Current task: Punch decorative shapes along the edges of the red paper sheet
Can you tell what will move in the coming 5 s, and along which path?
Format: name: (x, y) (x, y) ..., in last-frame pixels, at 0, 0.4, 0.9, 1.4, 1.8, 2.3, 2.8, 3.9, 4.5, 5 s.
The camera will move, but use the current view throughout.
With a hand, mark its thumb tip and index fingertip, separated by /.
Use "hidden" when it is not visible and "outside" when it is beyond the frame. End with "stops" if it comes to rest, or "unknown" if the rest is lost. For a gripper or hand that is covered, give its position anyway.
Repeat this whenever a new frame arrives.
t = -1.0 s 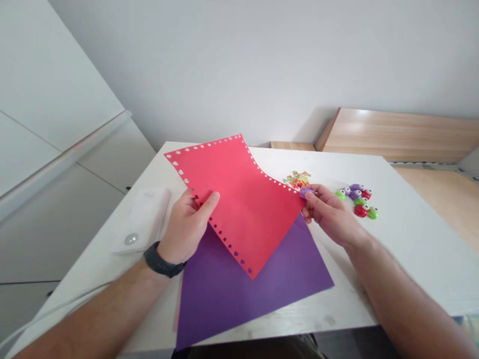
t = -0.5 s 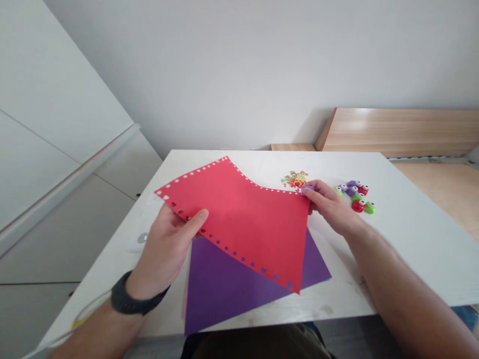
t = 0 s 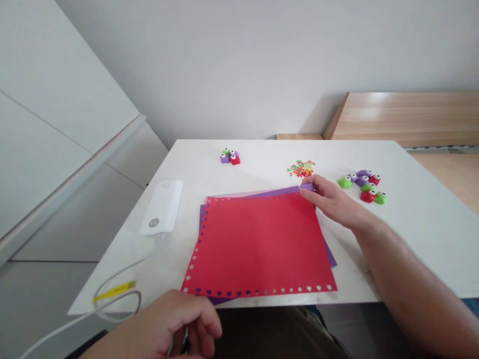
red paper sheet: (260, 242) (247, 252) stops
purple craft punch: (307, 186) (305, 189) (303, 188) (332, 179) (331, 182) (338, 181) stops
red craft punch: (235, 159) (235, 159) (235, 159) (235, 159) (235, 159) (235, 159) (235, 159) (297, 173) (305, 186) (304, 187)
left hand: outside/(214, 338) (262, 251)/(264, 234) (263, 198)/(262, 203) (259, 199)/(259, 203) (259, 200)/(258, 203) (260, 201)/(260, 204) (262, 200)/(263, 203) (261, 200)/(261, 203) stops
right hand: (300, 191)/(302, 192) (300, 194)/(298, 194) (302, 192)/(299, 189) (325, 180)/(330, 176) (333, 177)/(334, 181) (340, 176)/(343, 172) (261, 171)/(260, 161) (297, 176)/(298, 170) (304, 185)/(301, 181) (307, 184)/(300, 182)

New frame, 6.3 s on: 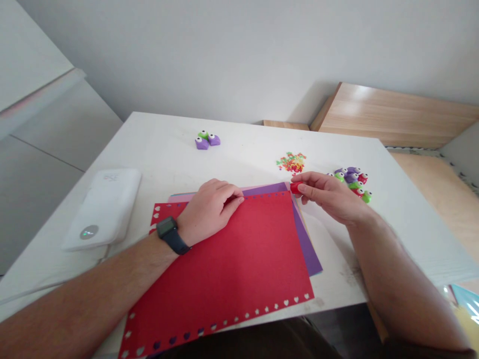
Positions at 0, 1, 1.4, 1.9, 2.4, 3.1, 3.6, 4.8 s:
right hand: (298, 188)/(292, 183) (296, 190)/(290, 186) (296, 189)/(291, 187) (296, 191)/(290, 189) (292, 195)/(287, 190) (287, 199)/(286, 192) (286, 201)/(287, 194) (283, 201)/(285, 193)

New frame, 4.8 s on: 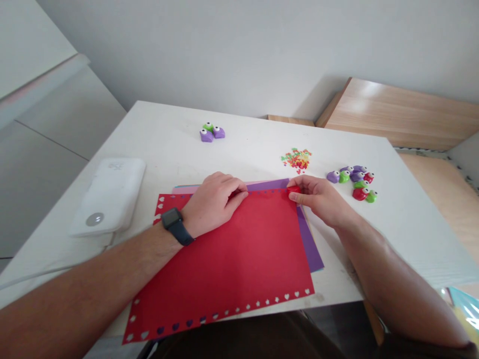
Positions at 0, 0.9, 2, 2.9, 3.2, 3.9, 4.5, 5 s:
red craft punch: (294, 191) (297, 187) (296, 187) (297, 186) (298, 186) (302, 181) (305, 179) (312, 176)
right hand: (286, 197)/(289, 189) (295, 190)/(294, 184) (295, 189)/(292, 183) (297, 187)/(293, 182) (298, 186)/(294, 181) (304, 179)/(300, 179) (307, 172)/(302, 178) (316, 165)/(307, 174)

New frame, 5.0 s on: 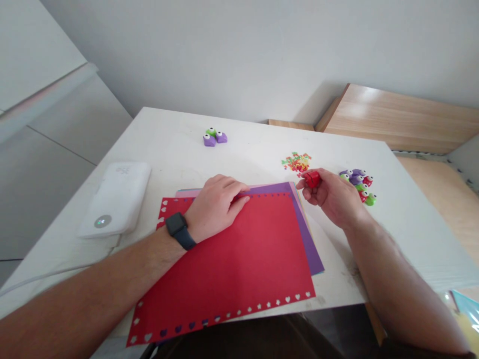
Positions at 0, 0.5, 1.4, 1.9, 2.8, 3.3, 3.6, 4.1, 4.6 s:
red craft punch: (312, 179) (305, 185) (308, 180) (319, 174) (303, 183) (300, 188) (299, 190) (299, 191) (296, 193)
left hand: (247, 197)/(248, 195) (286, 196)/(283, 192) (287, 181)/(286, 185) (281, 172)/(283, 170) (266, 203)/(263, 193) (267, 188)/(262, 192) (268, 188)/(263, 191) stops
right hand: (316, 169)/(307, 177) (309, 172)/(299, 186) (311, 168)/(303, 181) (326, 158)/(315, 173) (298, 180)/(299, 182) (296, 192)/(292, 187) (295, 194)/(291, 189) (295, 195)/(291, 190) (291, 196)/(289, 191)

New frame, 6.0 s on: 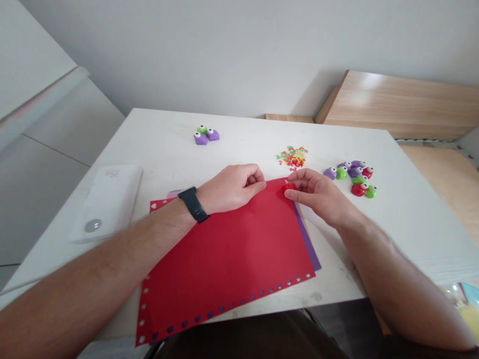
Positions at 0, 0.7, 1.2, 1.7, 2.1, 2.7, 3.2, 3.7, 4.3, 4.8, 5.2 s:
red paper sheet: (225, 248) (225, 251) (226, 254) (228, 254) (232, 253) (229, 254) (229, 252) (230, 252) (234, 252) (233, 252) (230, 255)
red craft punch: (290, 187) (289, 186) (287, 188) (287, 188) (288, 186) (289, 185) (291, 183) (302, 186) (301, 200) (299, 201) (297, 204)
left hand: (267, 185)/(262, 187) (297, 202)/(279, 195) (292, 202)/(279, 195) (292, 202)/(279, 194) (279, 202)/(278, 189) (272, 195)/(272, 192) (272, 192)/(272, 191) (273, 189)/(270, 190) (279, 188)/(277, 189) (282, 190)/(280, 188) (285, 190)/(283, 190)
right hand: (284, 193)/(289, 182) (282, 197)/(302, 187) (280, 197)/(304, 190) (280, 196)/(300, 192) (283, 192)/(302, 190) (286, 186)/(305, 187) (290, 180)/(305, 184) (300, 180)/(297, 175) (288, 184)/(292, 195) (286, 185)/(291, 195) (285, 187)/(285, 197)

